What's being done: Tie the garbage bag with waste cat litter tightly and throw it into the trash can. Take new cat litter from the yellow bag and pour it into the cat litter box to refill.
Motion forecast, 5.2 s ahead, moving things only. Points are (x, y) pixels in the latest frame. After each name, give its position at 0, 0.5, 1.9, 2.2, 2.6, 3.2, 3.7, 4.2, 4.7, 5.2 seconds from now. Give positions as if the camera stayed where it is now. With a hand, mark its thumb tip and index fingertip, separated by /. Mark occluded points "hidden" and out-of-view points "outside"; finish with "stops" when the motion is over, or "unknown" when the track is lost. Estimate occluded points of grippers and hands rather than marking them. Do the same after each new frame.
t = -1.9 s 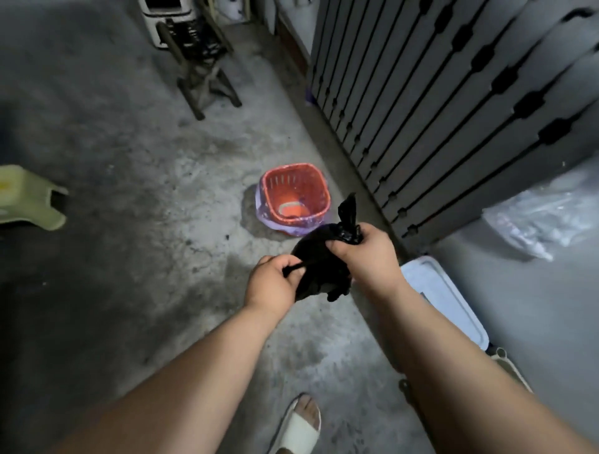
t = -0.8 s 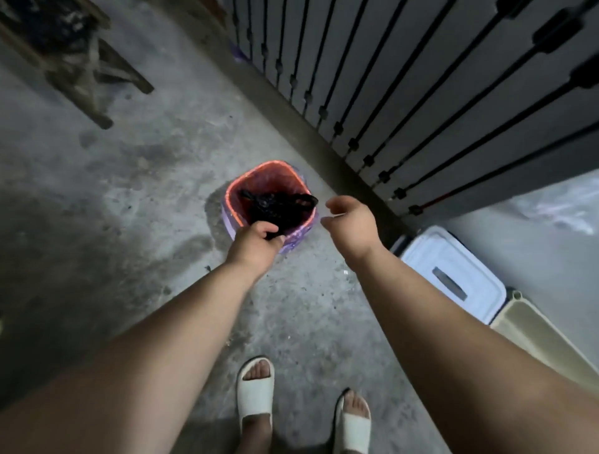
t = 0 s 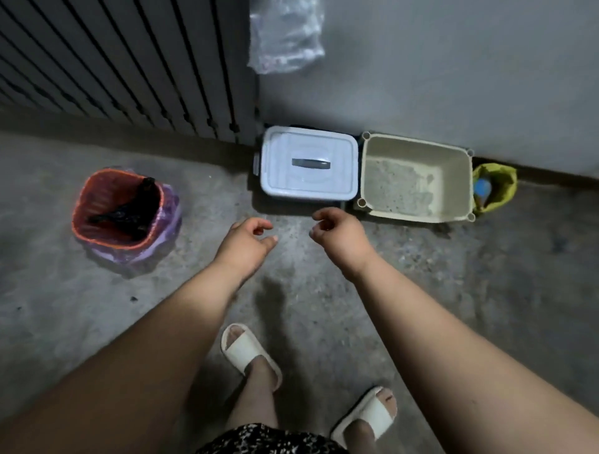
yellow cat litter bag: (494, 187) (494, 187) (494, 187) (494, 192) (490, 190) (500, 228) (461, 258) (417, 239) (418, 240) (412, 236)
blue scoop with wooden handle: (481, 191) (481, 191) (481, 191) (481, 191) (484, 194) (493, 233) (457, 262) (414, 245) (409, 243) (410, 235)
left hand: (275, 236)/(272, 227) (478, 299)/(468, 286) (521, 197)/(507, 193) (495, 185)/(477, 176) (483, 191)/(472, 189) (493, 222)/(500, 221) (461, 245)/(464, 248) (409, 232)/(405, 237) (405, 233)/(406, 234) (401, 226)/(399, 224)
right hand: (315, 230)/(312, 218) (515, 306)/(515, 290) (521, 210)/(524, 204) (503, 192)/(517, 192) (518, 197)/(512, 197) (522, 227)/(515, 224) (473, 252)/(468, 250) (439, 234)/(433, 231) (416, 255)/(413, 242) (424, 233)/(421, 229)

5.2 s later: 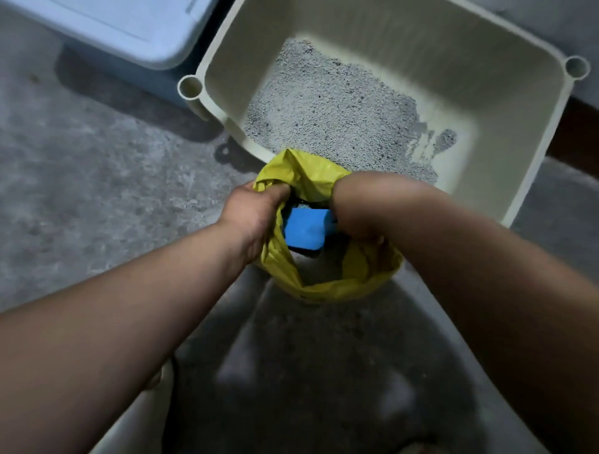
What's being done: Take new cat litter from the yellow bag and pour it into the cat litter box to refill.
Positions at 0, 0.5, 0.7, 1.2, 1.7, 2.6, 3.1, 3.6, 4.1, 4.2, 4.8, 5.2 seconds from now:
yellow cat litter bag: (321, 232) (314, 235) (309, 244) (301, 244) (305, 240) (309, 225) (309, 226) (305, 236) (311, 282) (308, 286) (304, 270) (316, 243)
blue scoop with wooden handle: (316, 227) (319, 233) (311, 241) (306, 231) (316, 231) (387, 150) (407, 120) (300, 211) (317, 262) (310, 269) (309, 254) (329, 221)
left hand: (290, 191)/(290, 188) (286, 183)/(287, 182) (285, 197)/(292, 196) (277, 187)/(275, 187) (280, 170)/(279, 172) (289, 136)/(282, 149) (287, 139)/(283, 151) (290, 160)/(291, 173) (311, 206)/(318, 214) (308, 215)/(314, 222) (300, 199)/(298, 203) (299, 153)/(305, 162)
right hand: (337, 229)/(341, 220) (328, 217)/(322, 201) (319, 225)/(316, 216) (321, 229)/(311, 224) (344, 227)/(339, 217) (414, 171)/(412, 163) (457, 141)/(440, 119) (326, 199)/(311, 185) (331, 260)/(335, 248) (329, 267)/(331, 261) (336, 258)/(321, 241) (366, 224)/(345, 205)

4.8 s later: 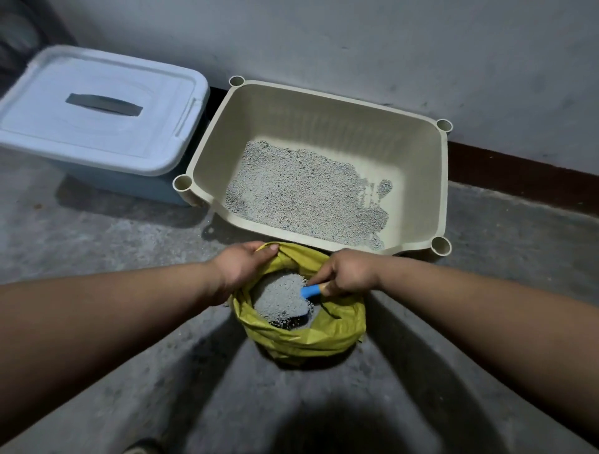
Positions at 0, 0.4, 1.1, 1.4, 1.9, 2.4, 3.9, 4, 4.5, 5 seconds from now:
yellow cat litter bag: (298, 305) (302, 280) (302, 278) (303, 278) (304, 279) (302, 284) (305, 277) stops
blue scoop with wooden handle: (299, 294) (308, 259) (342, 198) (360, 188) (331, 182) (310, 261) (334, 245) (341, 229) (374, 175) (336, 182)
left hand: (281, 246)/(281, 252) (273, 212)/(279, 218) (275, 214)/(276, 218) (280, 222)/(282, 223) (276, 219)/(281, 221) (288, 231)/(290, 228) (282, 207)/(285, 205) (281, 208)/(283, 206) (283, 210)/(285, 209) (281, 209)/(283, 214)
right hand: (323, 292)/(307, 283) (338, 255)/(319, 245) (367, 206)/(354, 195) (384, 202)/(370, 195) (360, 202)/(352, 181) (324, 248)/(325, 245) (366, 241)/(352, 241) (375, 229)/(362, 228) (406, 179)/(400, 184) (369, 191)/(360, 177)

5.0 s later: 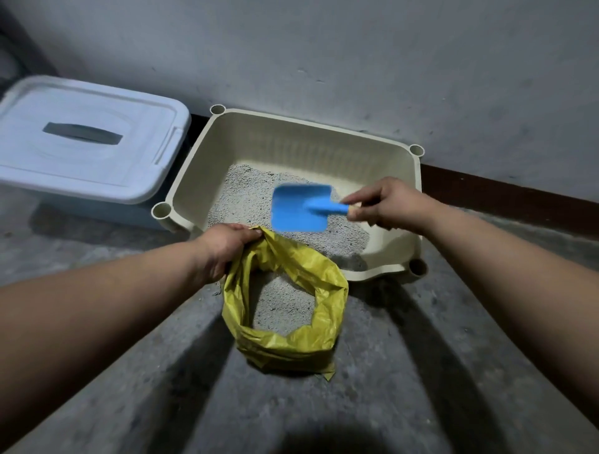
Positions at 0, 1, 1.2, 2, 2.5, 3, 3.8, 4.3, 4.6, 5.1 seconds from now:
yellow cat litter bag: (285, 304) (271, 312) stops
blue scoop with wooden handle: (314, 207) (271, 206) (308, 212) (285, 188) (362, 209) (325, 207) (306, 204) (310, 226) (251, 217) (276, 225)
left hand: (262, 235)/(263, 239) (254, 262)/(257, 265) (257, 263)/(259, 265) (258, 265)/(257, 261) (259, 264)/(261, 264) (258, 265)/(259, 264) (247, 268)/(249, 264) stops
right hand: (347, 216)/(338, 202) (304, 194)/(285, 192) (335, 194)/(318, 195) (314, 179)/(299, 179) (359, 211)/(370, 181) (327, 202)/(338, 185) (308, 199)/(318, 188) (307, 211)/(305, 205) (265, 206)/(264, 199) (287, 218)/(285, 213)

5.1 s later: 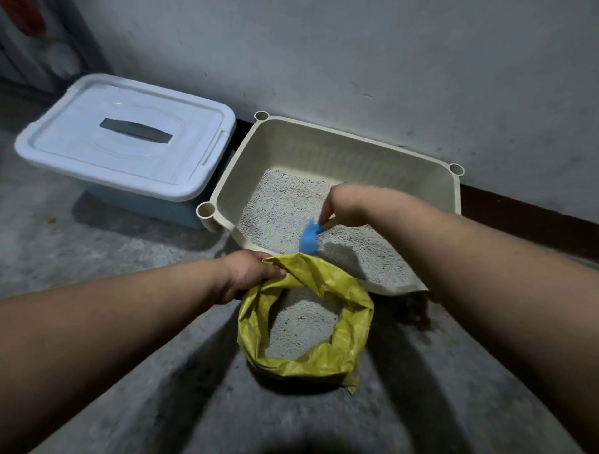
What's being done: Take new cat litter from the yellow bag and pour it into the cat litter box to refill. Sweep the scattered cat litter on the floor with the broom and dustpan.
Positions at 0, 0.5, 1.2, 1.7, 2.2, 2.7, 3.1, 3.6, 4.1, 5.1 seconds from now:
yellow cat litter bag: (305, 322) (306, 321) (304, 321) (305, 321) (337, 334) (528, 381) (536, 282) (516, 260) (525, 256) (525, 256)
blue scoop with wooden handle: (314, 233) (356, 203) (294, 326) (306, 319) (338, 333) (525, 369) (540, 281) (503, 273) (503, 273) hidden
left hand: (286, 277)/(288, 274) (286, 265)/(292, 268) (293, 265)/(298, 269) (300, 303)/(290, 278) (312, 318)/(324, 310) (495, 364)/(511, 361) (520, 253)/(514, 246) (507, 247)/(499, 209) (436, 214)/(431, 182) unknown
right hand: (325, 227)/(322, 222) (386, 208)/(372, 198) (311, 312)/(314, 304) (335, 298)/(362, 311) (373, 319)/(381, 302) (543, 326)/(561, 328) (575, 254)/(579, 248) (550, 238)/(577, 227) (468, 194)/(479, 170) unknown

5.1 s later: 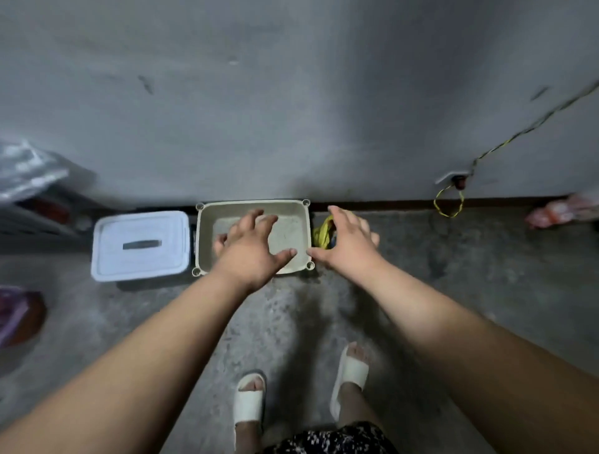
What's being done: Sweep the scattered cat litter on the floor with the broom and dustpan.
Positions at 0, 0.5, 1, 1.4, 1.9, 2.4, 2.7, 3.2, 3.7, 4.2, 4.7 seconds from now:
left hand: (296, 247)/(277, 212) (468, 365)/(452, 283) outside outside outside outside outside outside outside outside outside
right hand: (307, 247)/(329, 202) (488, 355)/(561, 301) outside outside unknown

